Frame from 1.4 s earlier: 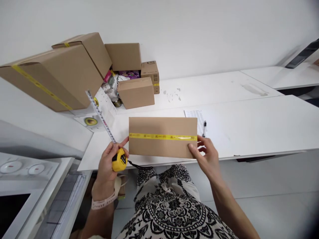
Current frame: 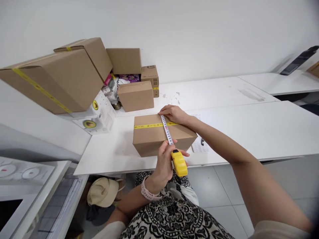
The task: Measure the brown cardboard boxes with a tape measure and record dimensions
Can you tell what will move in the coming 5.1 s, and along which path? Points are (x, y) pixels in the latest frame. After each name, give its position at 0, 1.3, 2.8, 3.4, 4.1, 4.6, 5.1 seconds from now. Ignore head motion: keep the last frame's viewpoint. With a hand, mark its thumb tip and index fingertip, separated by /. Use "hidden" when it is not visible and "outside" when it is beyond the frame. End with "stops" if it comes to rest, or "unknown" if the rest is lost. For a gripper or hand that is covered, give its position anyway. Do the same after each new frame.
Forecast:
brown cardboard box with yellow tape stripe: (162, 134) (162, 134) (162, 134) (162, 134) (161, 117) (155, 115) (155, 115)
yellow tape measure: (179, 163) (178, 163) (170, 186) (165, 149) (157, 112) (153, 111) (153, 111)
black and clear pen: (202, 141) (202, 141) (202, 141) (202, 141) (203, 134) (223, 124) (224, 131)
left hand: (176, 143)/(175, 142) (175, 142)/(178, 142) (172, 198)/(176, 175) (170, 156)/(168, 135) (163, 113)/(161, 108) (186, 130)/(189, 121) (213, 154)/(208, 140)
right hand: (164, 113)/(158, 115) (163, 114)/(159, 115) (221, 163)/(224, 155) (200, 147)/(196, 140) (201, 134)/(204, 132) (217, 124)/(218, 124) (217, 122)/(213, 128)

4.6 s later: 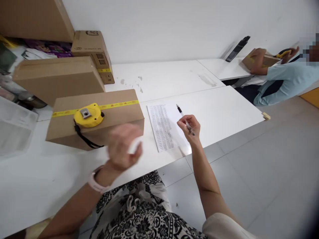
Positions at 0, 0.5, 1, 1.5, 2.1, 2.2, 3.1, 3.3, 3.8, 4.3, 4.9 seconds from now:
black and clear pen: (185, 119) (187, 125) stops
left hand: (142, 140)/(143, 130) (178, 150)/(173, 135) stops
right hand: (179, 120)/(180, 119) (180, 116)/(177, 122) (172, 123)/(176, 126) (173, 126)/(178, 129) stops

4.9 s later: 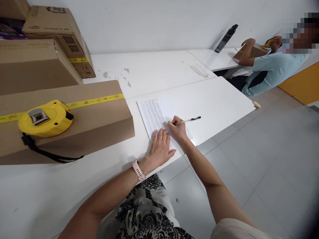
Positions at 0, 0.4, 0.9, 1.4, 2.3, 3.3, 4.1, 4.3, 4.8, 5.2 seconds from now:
yellow tape measure: (45, 119) (45, 119) (45, 119) (45, 119) (45, 119) (99, 192) (22, 223) (0, 203) (24, 178) (31, 175)
black and clear pen: (185, 121) (185, 121) (185, 121) (185, 120) (164, 125) (142, 183) stops
left hand: (176, 148)/(168, 134) (176, 149)/(168, 133) (175, 149)/(168, 133) (176, 149)/(168, 133) (166, 152)/(166, 140) outside/(72, 176) (34, 235)/(45, 203) (9, 212)/(13, 193) (26, 176)/(28, 164) (27, 172)/(37, 163)
right hand: (170, 123)/(175, 126) (170, 123)/(175, 126) (170, 123)/(175, 125) (171, 123)/(175, 126) (169, 122)/(163, 116) (101, 210)/(92, 192) (140, 192)/(142, 186) (141, 153)/(145, 148) (131, 134)/(138, 123) (133, 128)/(138, 121)

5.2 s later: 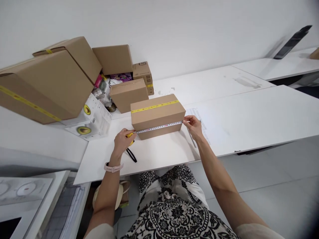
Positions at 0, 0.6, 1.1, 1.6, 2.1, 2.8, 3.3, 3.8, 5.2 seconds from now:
brown cardboard box with yellow tape stripe: (158, 116) (158, 116) (158, 116) (158, 116) (157, 117) (164, 127) stops
yellow tape measure: (131, 137) (130, 136) (130, 137) (130, 136) (130, 137) (126, 129) (153, 170) (180, 163) (164, 164)
left hand: (135, 133)/(135, 132) (134, 134)/(135, 133) (134, 134)/(135, 133) (134, 134)/(135, 133) (134, 134)/(135, 133) (136, 125)/(134, 129) (159, 152)/(160, 156) (174, 147)/(177, 152) (162, 144)/(160, 145)
right hand: (183, 121)/(185, 118) (181, 121)/(183, 120) (181, 122)/(183, 120) (182, 122)/(183, 120) (183, 121)/(184, 120) (181, 111)/(185, 112) (169, 92)/(172, 90) (159, 108)/(156, 108) unknown

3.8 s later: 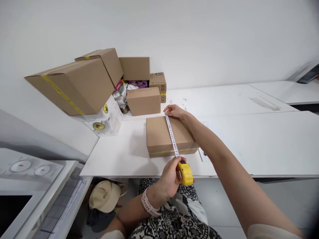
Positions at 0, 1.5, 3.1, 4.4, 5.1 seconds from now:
brown cardboard box with yellow tape stripe: (170, 135) (170, 135) (173, 133) (181, 149) (181, 149)
yellow tape measure: (185, 173) (169, 170) (137, 168) outside outside
left hand: (182, 155)/(184, 161) (170, 150)/(168, 151) (146, 156)/(148, 152) (200, 197)/(201, 192) (214, 208)/(208, 186)

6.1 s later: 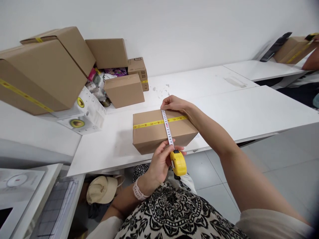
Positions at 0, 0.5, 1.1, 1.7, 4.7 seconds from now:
brown cardboard box with yellow tape stripe: (163, 131) (163, 131) (163, 131) (160, 123) hidden
yellow tape measure: (178, 163) (176, 160) (176, 160) (164, 152) (122, 136)
black and clear pen: (190, 118) (190, 118) (190, 118) (190, 118) (203, 151)
left hand: (176, 145)/(174, 141) (176, 143)/(176, 138) (176, 142)/(176, 139) (166, 135)/(164, 133) unknown
right hand: (167, 110)/(167, 110) (167, 109)/(167, 109) (163, 108)/(165, 109) (191, 125)/(186, 117) (197, 150)/(197, 145)

